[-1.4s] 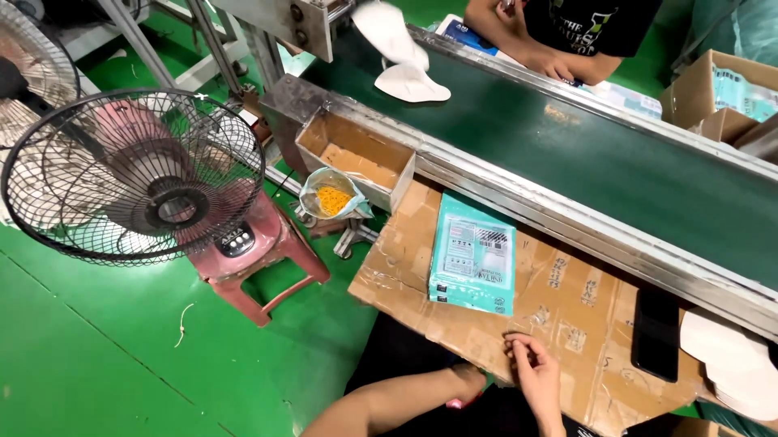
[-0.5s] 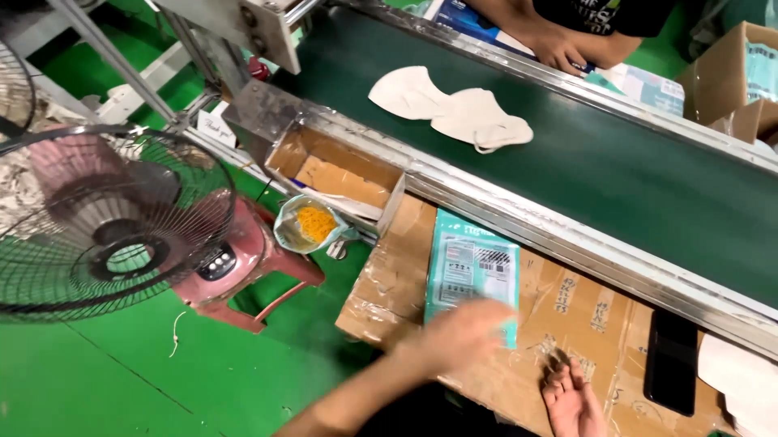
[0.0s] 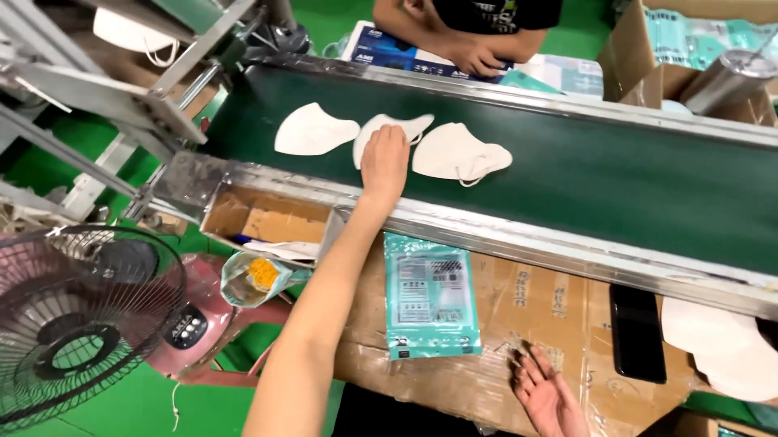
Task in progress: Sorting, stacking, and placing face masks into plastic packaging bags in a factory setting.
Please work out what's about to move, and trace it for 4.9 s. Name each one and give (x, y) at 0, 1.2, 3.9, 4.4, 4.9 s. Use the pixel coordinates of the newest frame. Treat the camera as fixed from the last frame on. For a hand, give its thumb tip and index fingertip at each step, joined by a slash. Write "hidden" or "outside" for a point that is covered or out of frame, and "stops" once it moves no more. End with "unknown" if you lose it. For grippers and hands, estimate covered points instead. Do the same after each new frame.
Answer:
small bunch of white masks: (419, 146) (595, 372) (264, 253) (276, 250) (276, 250)
left hand: (406, 147)/(405, 141) (546, 373)/(513, 318) unknown
right hand: (560, 374)/(534, 350) (604, 385)/(627, 368) (263, 277)/(249, 265) (374, 307)/(364, 283) (551, 361)/(555, 350)

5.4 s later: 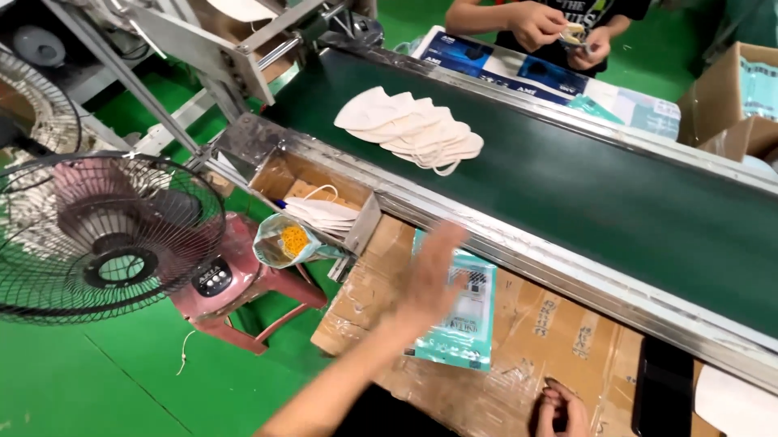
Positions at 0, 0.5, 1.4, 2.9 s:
stack of white masks: (408, 127) (485, 144) (587, 399) (467, 370)
left hand: (463, 276)/(463, 235) (510, 170)/(519, 152) (561, 426)/(574, 340) (441, 346)/(449, 334)
right hand: (552, 398)/(556, 386) (552, 394)/(559, 382) (559, 420)/(624, 385) (493, 368)/(490, 357)

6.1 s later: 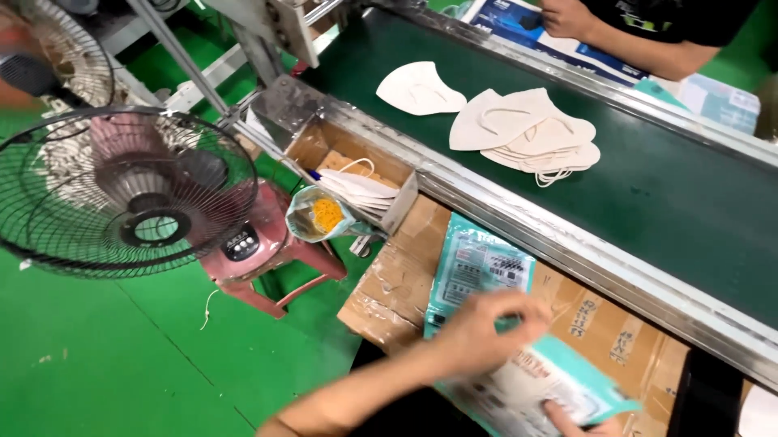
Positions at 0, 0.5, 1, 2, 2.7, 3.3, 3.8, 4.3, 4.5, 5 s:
stack of white masks: (525, 131) (525, 131) (525, 131) (683, 425) (653, 416) (632, 379) (629, 370) (627, 363) stops
single white mask: (418, 90) (438, 92) (459, 68) hidden hidden hidden hidden hidden hidden hidden
left hand: (533, 321)/(532, 307) (439, 115)/(441, 111) (444, 77)/(445, 80) (673, 353)/(708, 323) (639, 337)/(666, 306) (419, 149)/(406, 111) (411, 144)/(384, 104) (414, 147)/(379, 106) (416, 146)/(381, 104) (421, 140)/(404, 96)

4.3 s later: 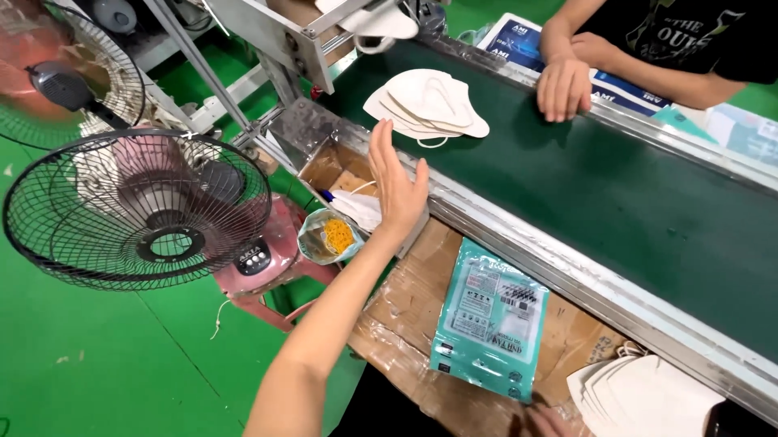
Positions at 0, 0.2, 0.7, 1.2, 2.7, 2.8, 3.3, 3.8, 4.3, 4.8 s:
stack of white masks: (425, 104) (425, 104) (425, 104) (425, 104) outside outside outside (611, 425) (568, 432) (591, 436)
single white mask: hidden hidden (411, 34) (460, 102) hidden hidden hidden hidden hidden hidden
left hand: (421, 162)/(388, 121) (423, 161)/(389, 119) (428, 155)/(412, 113) (459, 119)/(461, 115) outside/(605, 401) outside/(595, 425) outside/(591, 426) (520, 382)/(534, 369) (530, 362)/(578, 409) (532, 391)/(528, 388)
right hand: (522, 418)/(526, 407) (515, 413)/(517, 402) (510, 413)/(511, 406) (506, 412)/(507, 403) outside outside outside outside outside outside

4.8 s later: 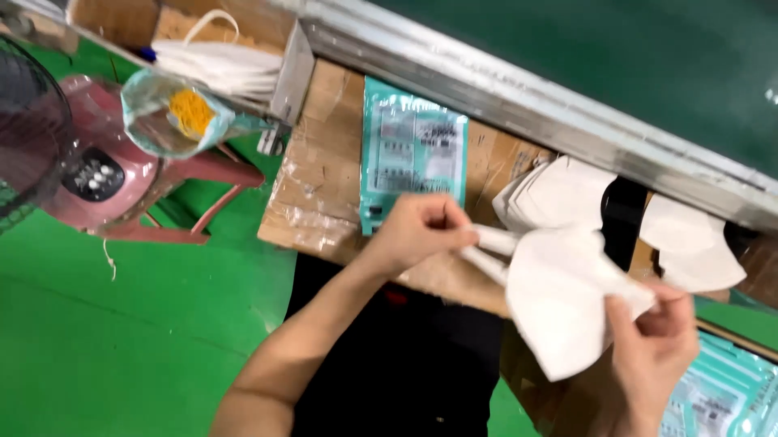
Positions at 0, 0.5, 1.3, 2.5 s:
stack of white masks: (565, 295) (575, 278) (503, 261) (507, 250)
left hand: (472, 237)/(467, 235) (464, 261)/(471, 222) (500, 274)/(493, 244) (490, 279)/(491, 251)
right hand: (616, 293)/(638, 287) (604, 290)/(622, 279) (525, 273)/(563, 253) (513, 278)/(526, 262)

